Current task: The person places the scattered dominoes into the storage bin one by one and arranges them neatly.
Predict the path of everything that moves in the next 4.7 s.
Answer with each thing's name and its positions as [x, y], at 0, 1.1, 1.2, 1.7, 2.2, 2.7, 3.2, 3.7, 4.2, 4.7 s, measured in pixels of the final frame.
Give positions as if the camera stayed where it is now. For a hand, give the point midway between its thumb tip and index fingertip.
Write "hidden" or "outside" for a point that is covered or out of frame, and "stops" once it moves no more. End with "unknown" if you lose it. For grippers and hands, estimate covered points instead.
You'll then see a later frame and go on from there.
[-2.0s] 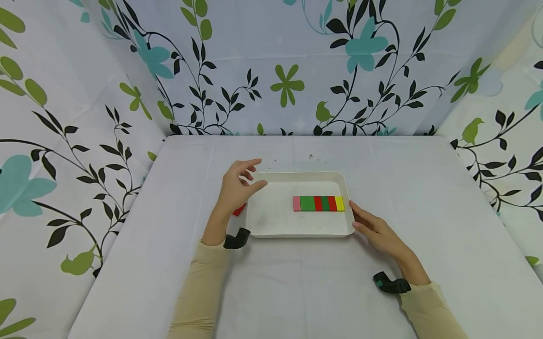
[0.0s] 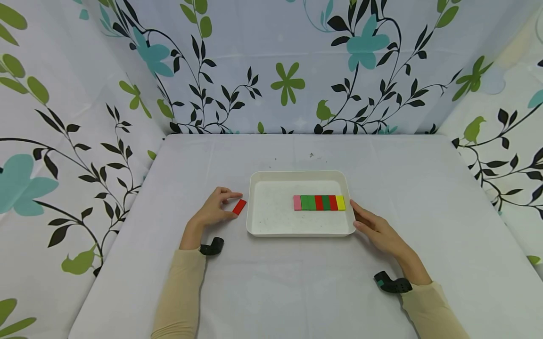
red domino: [239, 206] [236, 202] [235, 202] [231, 198] [230, 186] [249, 179] [270, 185] [286, 196] [289, 202] [290, 203]
left hand: [235, 205] [231, 202] [230, 201] [227, 198] [227, 186] [245, 180] [266, 185] [280, 196] [283, 201] [284, 202]

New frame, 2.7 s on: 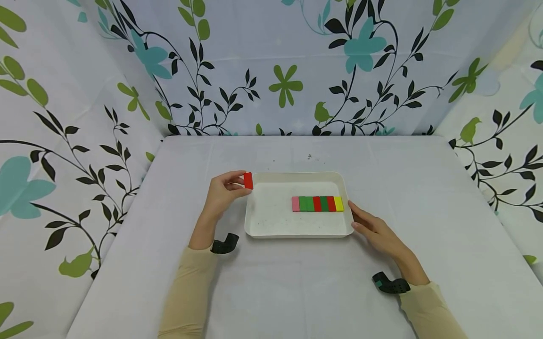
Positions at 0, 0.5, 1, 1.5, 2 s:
red domino: [248, 181] [269, 187] [284, 197] [287, 203] [288, 204]
left hand: [244, 181] [264, 186] [279, 197] [281, 203] [282, 203]

